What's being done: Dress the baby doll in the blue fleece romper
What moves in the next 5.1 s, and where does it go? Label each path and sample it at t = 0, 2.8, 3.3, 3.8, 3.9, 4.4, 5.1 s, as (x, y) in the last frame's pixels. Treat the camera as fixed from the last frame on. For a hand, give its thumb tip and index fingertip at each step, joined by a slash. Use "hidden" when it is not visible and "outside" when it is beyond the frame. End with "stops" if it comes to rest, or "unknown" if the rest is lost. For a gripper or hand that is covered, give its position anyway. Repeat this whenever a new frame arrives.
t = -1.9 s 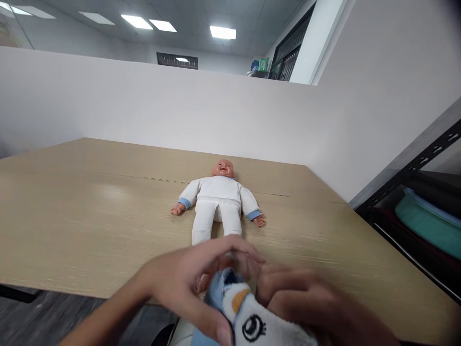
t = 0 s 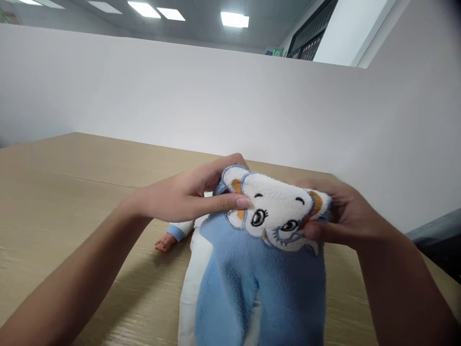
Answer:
blue fleece romper: (262, 258) (248, 254) (259, 246) outside outside outside outside
left hand: (247, 213)/(239, 197) (237, 214)/(243, 211) (230, 252)/(223, 234) outside/(245, 295) outside/(241, 304) outside/(209, 319) (197, 328)/(203, 304)
right hand: (300, 233)/(290, 215) (278, 306)/(240, 249) (288, 264)/(239, 223) outside/(260, 341) outside/(233, 339) outside/(217, 339) (217, 326)/(219, 332)

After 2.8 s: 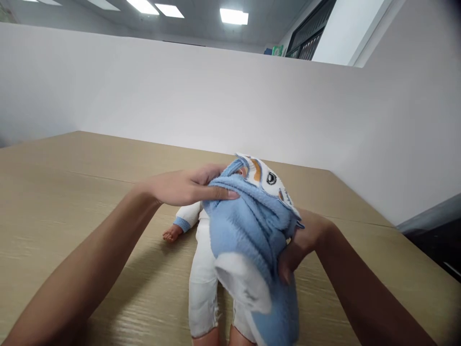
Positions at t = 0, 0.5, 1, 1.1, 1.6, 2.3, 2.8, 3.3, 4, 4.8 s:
blue fleece romper: (252, 235) (263, 226) (260, 308) (259, 320) outside (235, 324) outside outside (221, 281) (236, 306)
left hand: (243, 199)/(247, 199) (240, 227)/(231, 217) (249, 311)/(252, 263) (248, 323)/(248, 272) (220, 340)/(217, 295) (208, 300)/(212, 282) (190, 340)/(194, 313) (190, 336)/(195, 320) (183, 270)/(189, 268) (248, 293)/(237, 263)
right hand: (278, 277)/(244, 235) (287, 239)/(243, 211) (270, 326)/(264, 300) outside/(241, 300) (224, 335)/(225, 310) (226, 298)/(227, 303) (212, 338)/(198, 321) unknown

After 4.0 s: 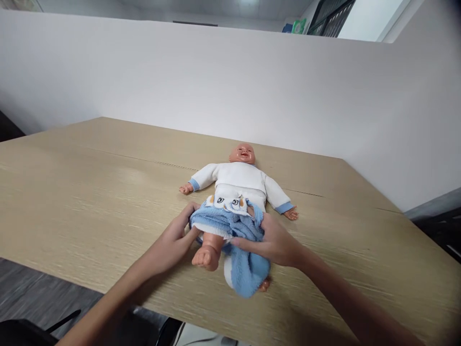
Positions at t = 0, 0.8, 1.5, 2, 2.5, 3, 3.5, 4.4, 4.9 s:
blue fleece romper: (234, 231) (245, 248) (247, 240) (255, 243) (257, 244) (254, 242) (249, 230) (249, 230) (252, 256)
left hand: (205, 219)/(208, 221) (256, 236)/(246, 221) (235, 241)/(244, 229) (239, 249)/(251, 246) (245, 249)/(254, 243) (243, 246)/(257, 241) (244, 252)/(273, 230) (266, 246)/(271, 232) (258, 253)/(263, 243)
right hand: (235, 241)/(231, 215) (268, 227)/(265, 222) (276, 224)/(265, 221) (284, 218)/(273, 225) unknown

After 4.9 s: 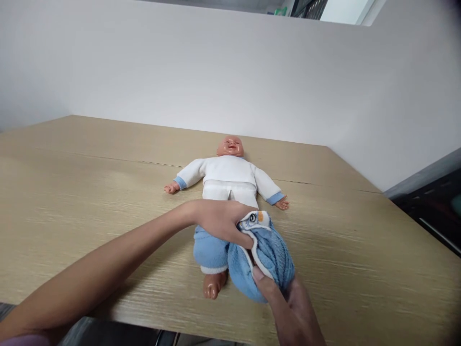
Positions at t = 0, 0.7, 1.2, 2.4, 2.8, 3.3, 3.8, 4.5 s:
blue fleece romper: (246, 252) (248, 265) (244, 258) (235, 220) (232, 218) (228, 211) stops
left hand: (252, 249)/(257, 237) (239, 272)/(251, 233) (248, 260)/(257, 227) (219, 207)/(219, 203) (209, 191)/(216, 186) (213, 179)/(212, 179) (209, 173)/(210, 179) (215, 172)/(210, 181)
right hand: (255, 267)/(252, 247) (269, 290)/(270, 277) (265, 276)/(257, 261) (263, 199)/(262, 200) (257, 201)/(253, 199) (250, 190)/(252, 193) (256, 184)/(246, 183) (246, 183)/(249, 188)

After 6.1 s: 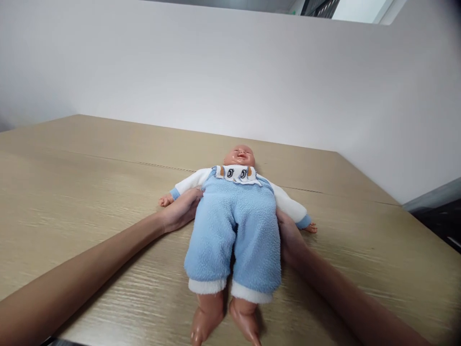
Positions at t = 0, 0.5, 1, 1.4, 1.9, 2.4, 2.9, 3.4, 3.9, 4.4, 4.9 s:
blue fleece romper: (236, 219) (234, 219) (234, 221) (232, 229) (234, 227) (232, 221) (228, 222) (227, 228) (224, 227) (226, 222) (226, 223)
left hand: (210, 197)/(208, 196) (209, 192)/(207, 198) (207, 192)/(212, 189) (208, 187)/(209, 189) (212, 194)/(205, 198) (210, 180)/(209, 183) (212, 182)/(213, 175) (202, 193)/(201, 190) (206, 193)/(209, 196) (207, 183)/(206, 185) unknown

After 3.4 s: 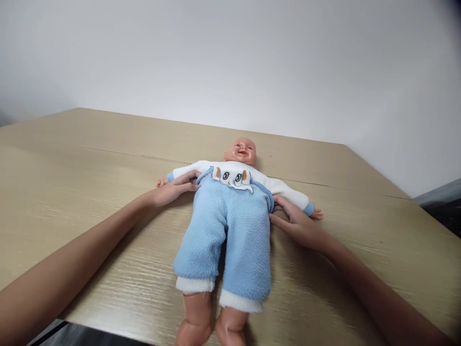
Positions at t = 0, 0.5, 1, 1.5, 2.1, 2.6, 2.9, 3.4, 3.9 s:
blue fleece romper: (228, 221) (225, 220) (227, 215) (227, 216) (228, 219) (228, 216) (226, 212) (225, 208) (223, 212)
left hand: (203, 186)/(202, 184) (206, 187)/(210, 190) (208, 177)/(207, 179) unknown
right hand: (266, 216)/(260, 205) (261, 211)/(253, 200) (265, 192)/(255, 188) (266, 192)/(258, 187) (268, 186)/(268, 187) (250, 157)/(254, 164) (203, 161)/(205, 161) (198, 160)/(189, 158) (217, 160)/(203, 151)

